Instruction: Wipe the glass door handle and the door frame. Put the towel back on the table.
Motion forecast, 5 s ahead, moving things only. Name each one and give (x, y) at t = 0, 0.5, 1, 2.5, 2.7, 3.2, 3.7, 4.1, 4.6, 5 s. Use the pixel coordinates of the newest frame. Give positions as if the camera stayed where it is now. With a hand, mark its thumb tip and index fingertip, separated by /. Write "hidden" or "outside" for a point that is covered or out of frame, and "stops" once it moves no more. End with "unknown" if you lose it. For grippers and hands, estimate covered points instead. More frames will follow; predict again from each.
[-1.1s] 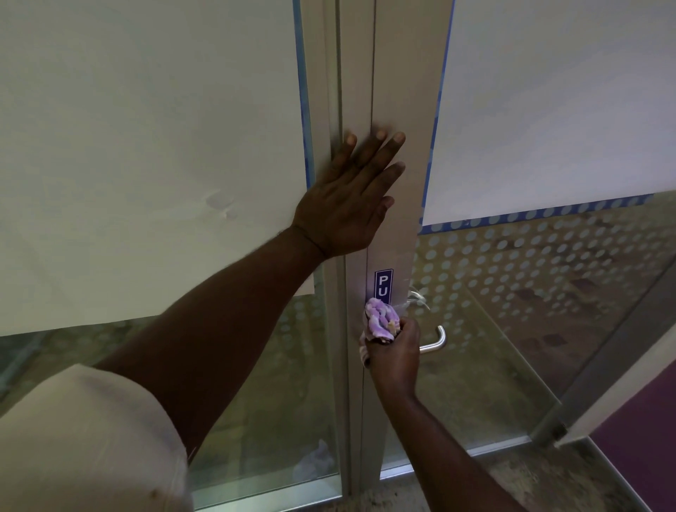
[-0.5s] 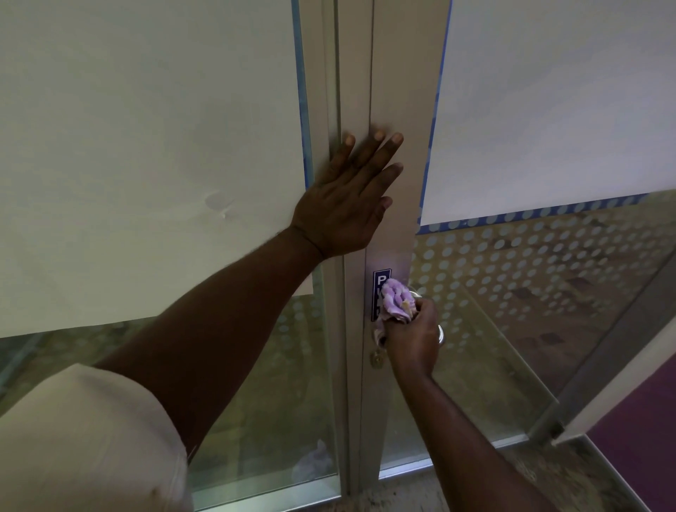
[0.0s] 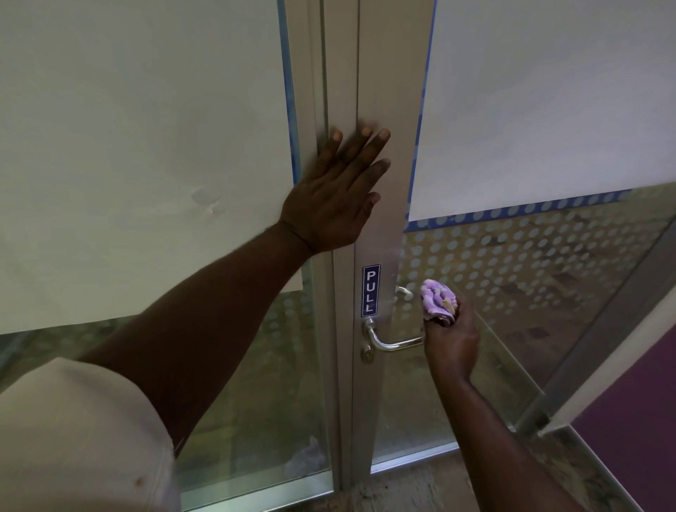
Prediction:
purple patterned towel: (438, 302) (445, 338) (397, 356) (436, 319) (452, 332) (523, 446) outside hidden hidden hidden
left hand: (370, 186)/(376, 148) (371, 185)/(375, 148) (370, 186)/(375, 149) (408, 294)/(401, 268) (437, 354)/(433, 336) (518, 469)/(512, 400) outside unknown
right hand: (428, 312)/(441, 303) (434, 343)/(450, 332) (385, 360)/(402, 340) (437, 336)/(446, 291) (449, 343)/(458, 302) (601, 425)/(600, 408) outside unknown

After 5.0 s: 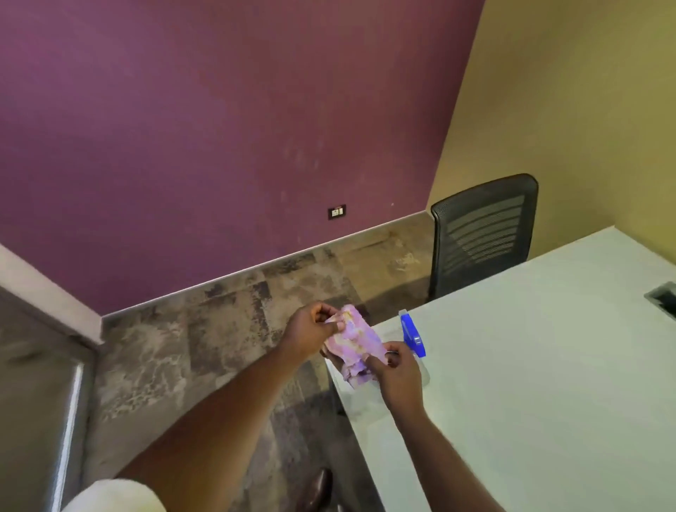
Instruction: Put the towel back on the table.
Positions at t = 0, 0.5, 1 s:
purple patterned towel: (354, 344) (362, 378) (360, 384)
left hand: (343, 330)/(338, 320) (357, 362)/(353, 356) (351, 359)/(352, 357)
right hand: (367, 357)/(379, 352) (373, 384)/(383, 389) (375, 389)/(380, 398)

